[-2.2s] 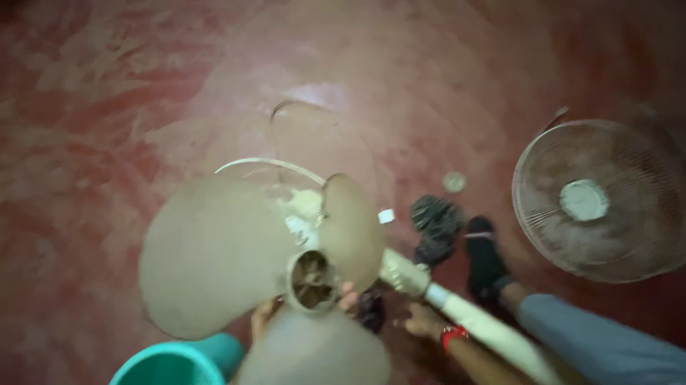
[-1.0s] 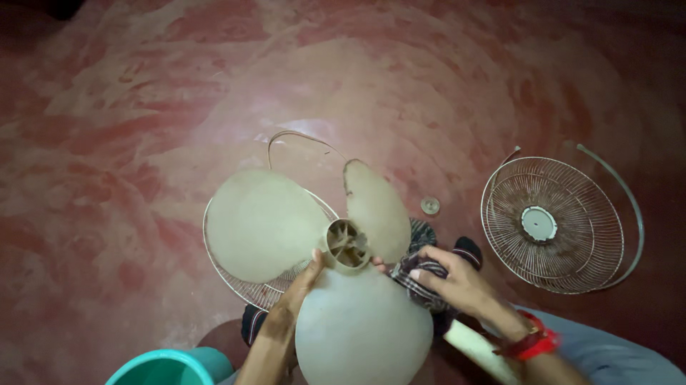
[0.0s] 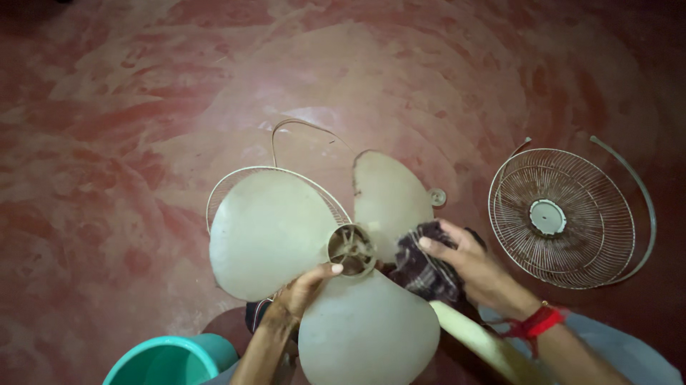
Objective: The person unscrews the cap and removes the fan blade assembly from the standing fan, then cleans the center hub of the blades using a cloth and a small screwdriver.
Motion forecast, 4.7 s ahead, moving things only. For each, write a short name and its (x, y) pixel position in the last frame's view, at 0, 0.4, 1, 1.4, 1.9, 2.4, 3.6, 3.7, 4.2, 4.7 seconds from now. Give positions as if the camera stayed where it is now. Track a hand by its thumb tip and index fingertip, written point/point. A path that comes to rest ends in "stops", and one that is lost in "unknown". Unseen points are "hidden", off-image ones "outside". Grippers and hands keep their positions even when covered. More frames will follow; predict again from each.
three-blade fan propeller: (350, 251) (360, 255) (390, 266) (373, 310) (353, 328) (318, 315) (338, 287) (340, 285) (297, 322) (294, 314)
dark purple plaid cloth: (427, 265) (378, 252) (407, 274) (390, 321) (376, 353) (334, 334) (366, 291) (372, 287) (325, 326) (322, 318)
standing fan body with rear grille: (397, 280) (397, 280) (397, 280) (397, 280) (397, 280) (397, 280) (388, 237) (394, 230) (399, 222) (406, 234)
left hand: (338, 270)/(361, 266) (349, 271)/(366, 270) (382, 262)/(395, 264) (361, 313)/(372, 309) outside (330, 332)/(342, 327) (343, 301)/(350, 316) (346, 301)/(354, 314) (306, 341)/(314, 358) (304, 331)/(311, 344)
right hand: (426, 244)/(416, 238) (399, 267)/(379, 249) (418, 282)/(407, 259) (406, 330)/(389, 300) (401, 353)/(373, 326) (356, 372)/(340, 336) (387, 249)/(394, 229) (386, 245)/(395, 230) (395, 228)/(408, 220) (355, 268)/(357, 269)

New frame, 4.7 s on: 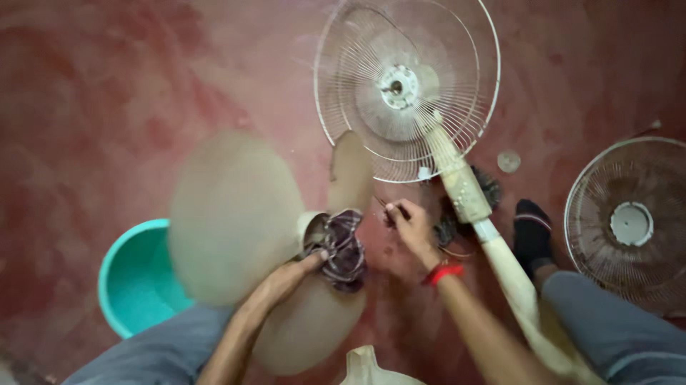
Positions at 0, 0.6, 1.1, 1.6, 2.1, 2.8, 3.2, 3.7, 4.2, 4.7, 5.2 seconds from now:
three-blade fan propeller: (313, 234) (336, 259) (318, 239) (328, 240) (342, 250) (312, 218) (313, 223) (310, 230) (325, 241) (343, 230) (324, 229)
dark purple plaid cloth: (343, 249) (352, 280) (371, 254) (376, 293) (345, 280) (372, 267) (371, 286) (388, 255) (328, 252) (345, 262) (402, 303)
left hand: (321, 255)/(321, 268) (322, 267)/(340, 273) (318, 252)/(332, 254) (323, 264)/(331, 266) (334, 269)/(340, 271) (313, 250)/(320, 256) (309, 249)/(317, 252) (304, 257)/(318, 259) (324, 264)/(332, 269) (341, 255)/(344, 258) (319, 253)/(328, 258)
right hand: (390, 208)/(390, 210) (368, 291)/(349, 263) (401, 282)/(385, 259) (382, 260)/(383, 244) (356, 298)/(351, 275) (390, 277)/(389, 265) (389, 257)/(371, 254) (413, 232)/(397, 233) (352, 289)/(335, 256) (358, 283)/(353, 254) (400, 314)/(398, 255)

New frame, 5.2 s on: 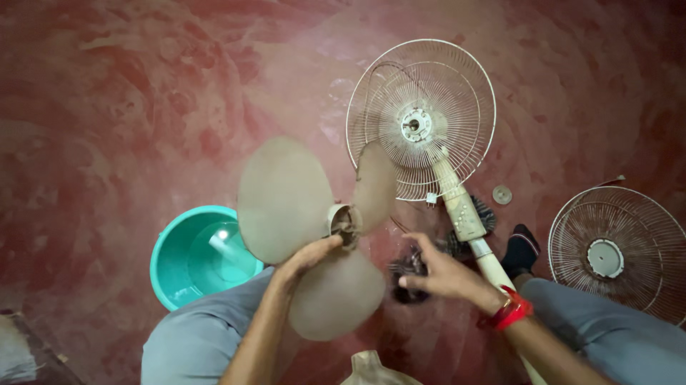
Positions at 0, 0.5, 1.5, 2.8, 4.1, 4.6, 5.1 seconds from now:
three-blade fan propeller: (341, 224) (344, 212) (347, 214) (351, 216) (355, 223) (318, 184) (341, 203)
dark purple plaid cloth: (408, 274) (402, 243) (367, 225) (381, 244) (378, 228) (400, 250) (379, 224)
left hand: (336, 242)/(341, 250) (342, 229)/(347, 234) (346, 229)/(349, 236) (346, 234)/(352, 243) (348, 241)/(352, 248) (314, 201)/(326, 203) (339, 222)/(350, 227)
right hand: (406, 282)/(406, 236) (403, 232)/(394, 228) (370, 253)/(364, 230) (377, 230)/(367, 224) (369, 247)/(367, 226) (396, 220)/(384, 223) (377, 236)/(375, 228)

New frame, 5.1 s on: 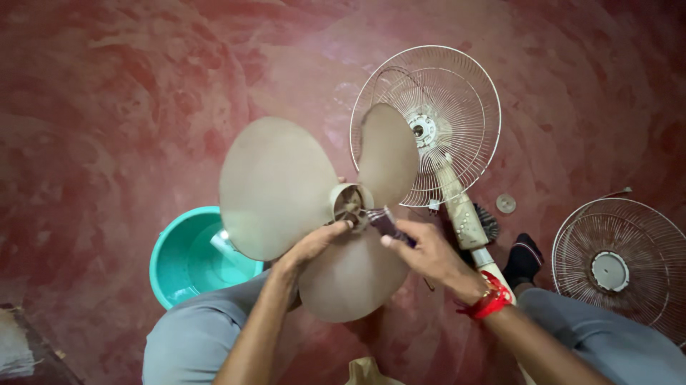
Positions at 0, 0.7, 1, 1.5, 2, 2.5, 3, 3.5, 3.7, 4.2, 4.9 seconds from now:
three-blade fan propeller: (349, 205) (350, 209) (358, 197) (366, 214) (362, 218) (361, 214) (363, 209) (366, 202) (351, 203) (363, 203) (313, 184)
dark purple plaid cloth: (388, 227) (370, 239) (379, 237) (386, 239) (408, 236) (387, 234) (394, 232) (387, 223) (388, 223) (383, 264) (404, 212)
left hand: (347, 224)/(358, 229) (351, 237)/(358, 244) (356, 219)/(366, 224) (364, 231)/(373, 236) (350, 216)/(366, 227) (354, 216)/(373, 230) (355, 214)/(373, 224) (365, 215)/(364, 221) (353, 203)/(370, 214) (353, 213)/(368, 215) (312, 189)/(326, 192)
right hand: (385, 239)/(384, 230) (377, 265)/(371, 229) (375, 257)/(372, 215) (383, 247)/(381, 231) (406, 221)/(406, 225) (383, 247)/(382, 252) (373, 249)/(364, 242) (374, 248)/(375, 224) (364, 241)/(363, 227) (383, 232)/(379, 237) (411, 231)/(413, 222)

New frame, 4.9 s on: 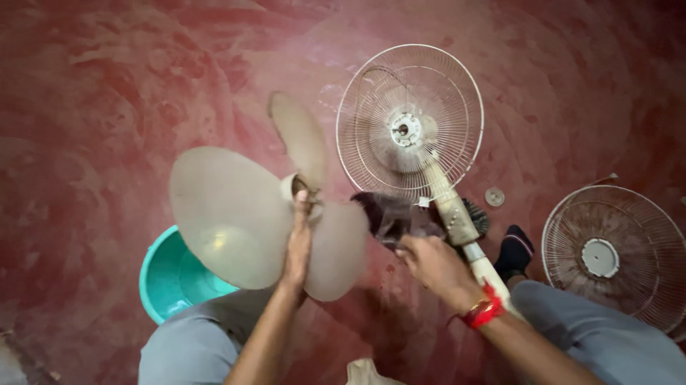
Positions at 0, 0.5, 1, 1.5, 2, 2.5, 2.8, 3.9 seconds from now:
three-blade fan propeller: (300, 196) (302, 201) (296, 198) (327, 206) (337, 211) (333, 214) (343, 223) (348, 224)
dark purple plaid cloth: (392, 218) (394, 257) (390, 277) (401, 200) (362, 243) (405, 222) (366, 217) (372, 252)
left hand: (299, 201)/(314, 202) (289, 201)/(302, 205) (275, 204)/(284, 216) (306, 213)/(332, 232) (320, 218)/(350, 218) (304, 211)/(309, 208) (321, 215)/(335, 225) (343, 237)/(358, 230)
right hand: (400, 237)/(402, 228) (400, 252)/(394, 237) (426, 216)/(407, 217) (389, 234)/(380, 218) (347, 249)/(341, 234) (412, 194)/(391, 195) (367, 228)/(363, 214) (365, 215)/(366, 222)

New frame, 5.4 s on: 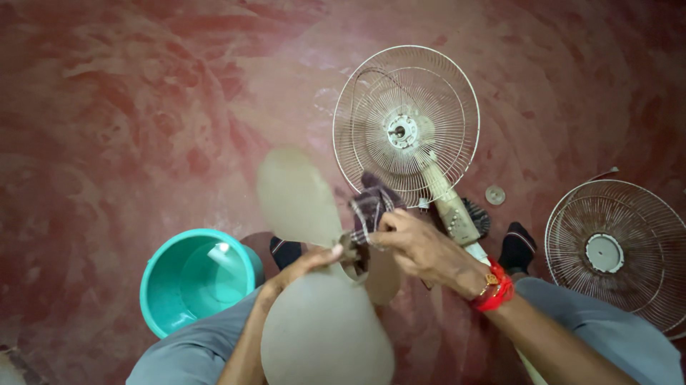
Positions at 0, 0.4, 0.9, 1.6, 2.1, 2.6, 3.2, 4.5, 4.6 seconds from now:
three-blade fan propeller: (349, 260) (350, 272) (340, 275) (330, 245) (347, 246) (333, 232) (335, 236) (304, 213) (302, 213)
dark purple plaid cloth: (371, 209) (368, 239) (366, 262) (359, 257) (369, 262) (360, 239) (358, 288) (395, 310) (383, 320)
left hand: (338, 250)/(355, 259) (332, 285)/(347, 269) (327, 264)/(341, 257) (314, 259)/(327, 254) (326, 265)/(339, 260) (309, 261)/(323, 255) (340, 283)/(354, 278) (304, 254)/(320, 247) (309, 253)/(324, 246)
right hand: (392, 249)/(373, 239) (393, 264)/(367, 257) (368, 278)/(363, 263) (360, 277)/(351, 247) (378, 270)/(364, 247) (373, 268)/(355, 251) (359, 272)/(350, 253) (401, 269)/(397, 266) (397, 270)/(395, 269)

